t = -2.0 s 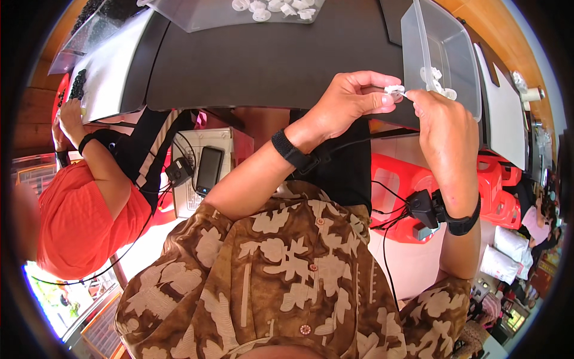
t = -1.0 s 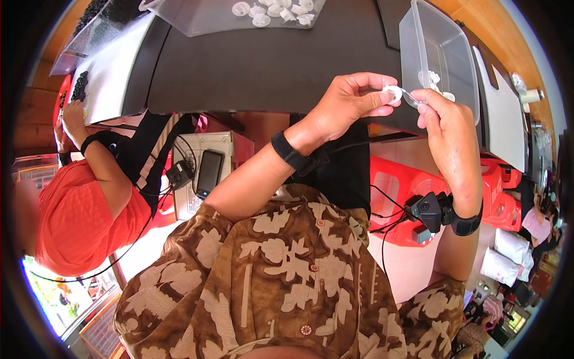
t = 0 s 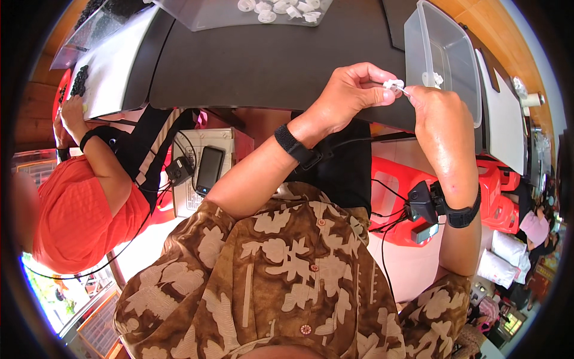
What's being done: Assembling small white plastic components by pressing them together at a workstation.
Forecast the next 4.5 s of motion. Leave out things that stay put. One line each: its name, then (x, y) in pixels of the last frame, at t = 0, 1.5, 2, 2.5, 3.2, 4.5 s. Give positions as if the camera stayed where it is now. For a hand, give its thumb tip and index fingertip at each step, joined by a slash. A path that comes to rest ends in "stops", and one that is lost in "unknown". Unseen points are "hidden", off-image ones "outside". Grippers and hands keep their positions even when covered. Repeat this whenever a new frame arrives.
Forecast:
small white round plastic component: (394, 86) (394, 91) (392, 84) (392, 75) (408, 85) (403, 74)
thin metal hand tool: (405, 92) (403, 94) (400, 88) (410, 89) (428, 84) (425, 70)
left hand: (390, 93)/(393, 82) (392, 97)/(395, 86) (390, 91)/(394, 80) (385, 80)/(390, 68) (400, 95)/(403, 79) (397, 84)/(402, 70)
right hand: (421, 100)/(415, 96) (425, 112)/(415, 104) (421, 105)/(415, 99) (422, 102)/(412, 95) (418, 91)/(416, 87) (430, 76)/(423, 77)

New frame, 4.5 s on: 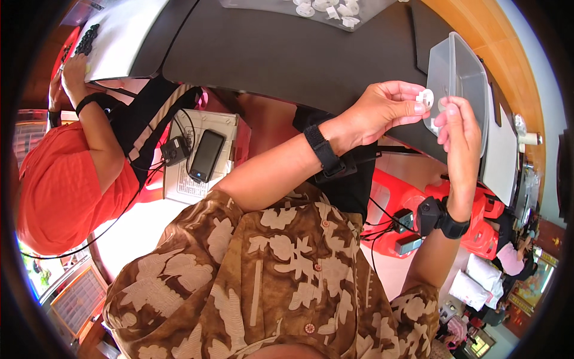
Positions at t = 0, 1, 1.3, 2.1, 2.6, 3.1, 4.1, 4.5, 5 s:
small white round plastic component: hidden hidden hidden hidden hidden hidden hidden (448, 101) (440, 84)
thin metal hand tool: (446, 99) (430, 112) (426, 114) (428, 110) (425, 108) (424, 112) hidden hidden (449, 68)
left hand: (419, 106)/(424, 93) (417, 106)/(422, 91) (416, 111)/(421, 95) (417, 109)/(420, 95) (416, 105)/(418, 94) (412, 97)/(416, 86) outside (371, 36)/(383, 19) (421, 98)/(425, 72)
right hand: (449, 105)/(442, 104) (438, 122)/(435, 117) (440, 128)/(435, 117) (442, 124)/(437, 113) (441, 129)/(437, 115) (432, 132)/(437, 122) (447, 115)/(447, 107) (454, 108)/(449, 101) (449, 95)/(445, 90)

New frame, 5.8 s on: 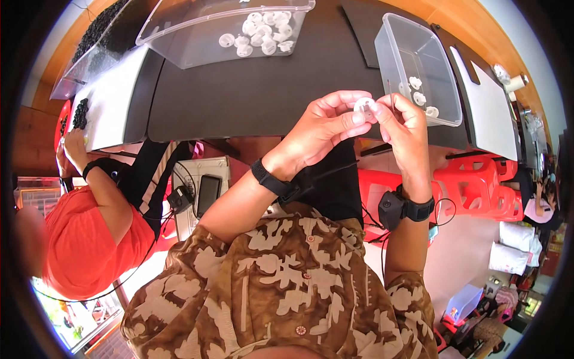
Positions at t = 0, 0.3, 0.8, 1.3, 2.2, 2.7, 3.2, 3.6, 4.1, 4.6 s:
left hand: (357, 111)/(367, 95) (352, 114)/(362, 99) (358, 117)/(363, 103) (351, 115)/(356, 99) (351, 118)/(358, 97) (350, 116)/(357, 94) (351, 109)/(358, 89) (357, 120)/(359, 99) (350, 116)/(355, 99) (357, 119)/(354, 92)
right hand: (375, 104)/(374, 111) (374, 104)/(374, 113) (374, 105)/(375, 108) (372, 102)/(370, 98) (375, 102)/(371, 103) (375, 105)/(376, 104) (378, 107)/(377, 100) (366, 105)/(361, 103) (368, 103)/(362, 100) (372, 103)/(371, 105)

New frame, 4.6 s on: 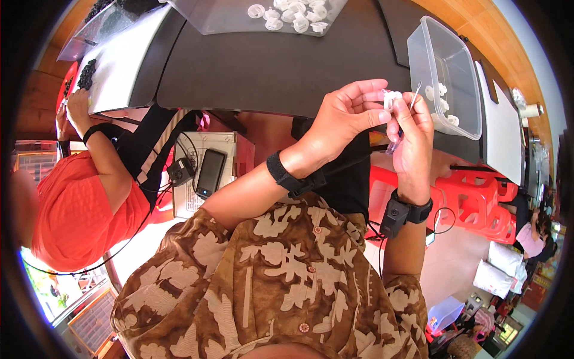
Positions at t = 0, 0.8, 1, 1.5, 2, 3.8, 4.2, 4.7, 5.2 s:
small white round plastic component: (392, 101) (395, 106) (399, 105) (389, 95) (392, 96) (396, 98) (395, 97) (391, 103) (392, 118)
thin metal hand tool: (414, 98) (420, 107) (426, 104) (423, 113) (423, 116) hidden (412, 142) (395, 139) (396, 150)
left hand: (385, 113)/(385, 85) (392, 123)/(392, 93) (393, 123)/(398, 93) (383, 103)/(385, 80) (386, 107)/(388, 86) (388, 108)/(394, 91) (387, 107)/(394, 93) (381, 110)/(389, 97) (382, 115)/(392, 109)

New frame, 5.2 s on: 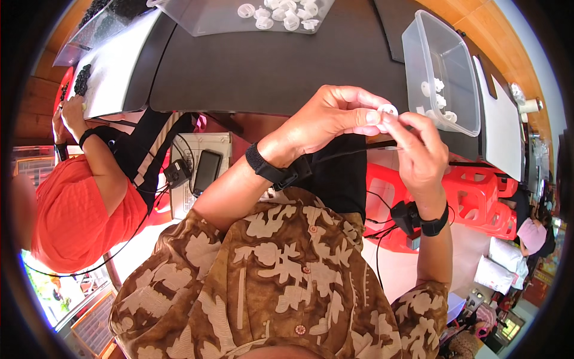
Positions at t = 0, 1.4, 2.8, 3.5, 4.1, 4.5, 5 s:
small white round plastic component: (387, 115) (387, 107) (394, 103) (395, 112) (382, 111) (372, 95) (366, 84)
thin metal hand tool: (391, 148) (419, 135) (420, 143) (397, 150) (422, 127) (399, 115) (383, 101)
left hand: (375, 112)/(386, 106) (378, 113)/(388, 101) (386, 110)/(393, 100) (386, 111)/(392, 105) (374, 108)/(382, 100) (365, 95)/(373, 87) (361, 88)/(364, 74)
right hand: (398, 134)/(390, 114) (400, 114)/(402, 108) (401, 125)/(404, 113) (406, 128)/(400, 115) (418, 132)/(420, 107) (400, 130)/(389, 121) (391, 115)/(384, 91)

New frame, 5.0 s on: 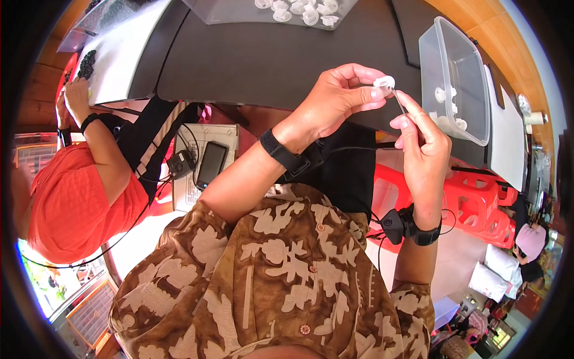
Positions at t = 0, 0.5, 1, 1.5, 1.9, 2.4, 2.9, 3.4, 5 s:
thin metal hand tool: (400, 104) (397, 99) (393, 94) (400, 93) (405, 93) (395, 95) stops
left hand: (378, 89)/(382, 75) (377, 92)/(381, 78) (379, 94)/(379, 81) (380, 95)/(382, 82) (376, 89)/(381, 77) (380, 96)/(384, 84) (380, 96)/(386, 86) stops
right hand: (407, 119)/(401, 94) (407, 112)/(399, 92) (406, 115)/(398, 92) (404, 124)/(396, 94) (419, 126)/(412, 94) (415, 126)/(405, 96) (426, 124)/(411, 96) (418, 131)/(408, 101) (420, 124)/(410, 103)

